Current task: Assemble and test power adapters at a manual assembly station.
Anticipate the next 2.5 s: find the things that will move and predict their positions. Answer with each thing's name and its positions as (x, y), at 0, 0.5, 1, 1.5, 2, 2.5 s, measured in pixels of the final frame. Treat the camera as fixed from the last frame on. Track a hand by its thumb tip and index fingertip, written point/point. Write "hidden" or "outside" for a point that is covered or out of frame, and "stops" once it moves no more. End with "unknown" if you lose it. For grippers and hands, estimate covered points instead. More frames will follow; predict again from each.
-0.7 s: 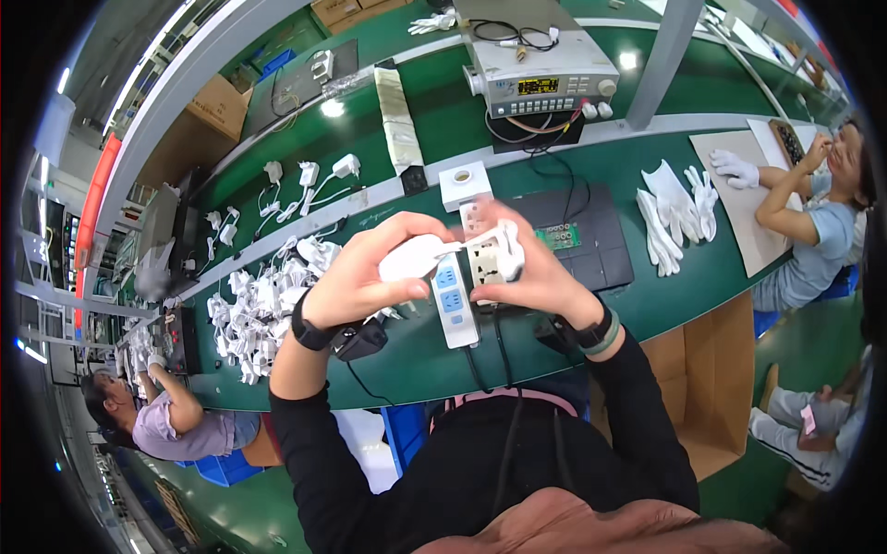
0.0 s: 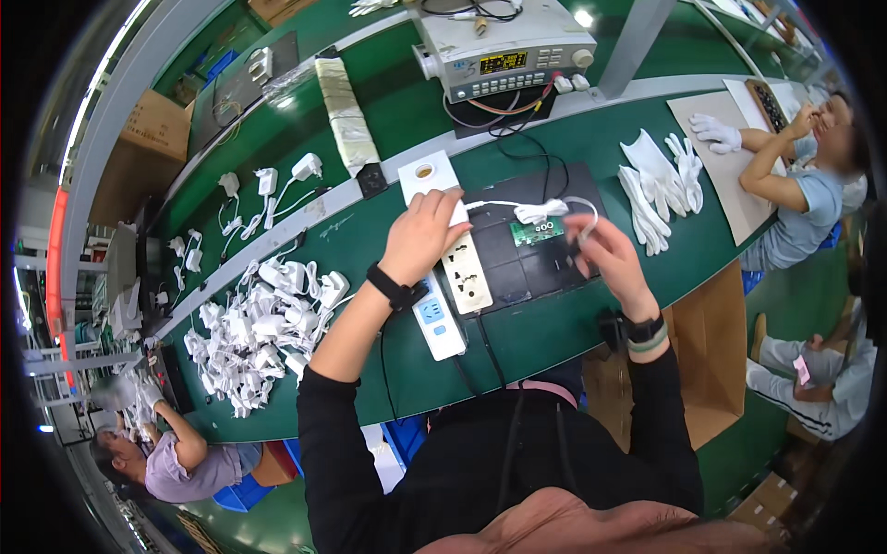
white power adapter with cable: (306, 166) (306, 166) (299, 164) (291, 163) (397, 325) (453, 258)
left hand: (469, 227)/(462, 193) (464, 229)/(458, 194) (342, 148)/(333, 145) (294, 165)/(293, 150) (400, 355)/(389, 264) (455, 279)/(455, 242)
right hand: (584, 244)/(567, 226) (545, 220)/(538, 205) (545, 228)/(540, 205) (544, 228)/(543, 205) (474, 305)/(482, 224) (586, 365)/(575, 355)

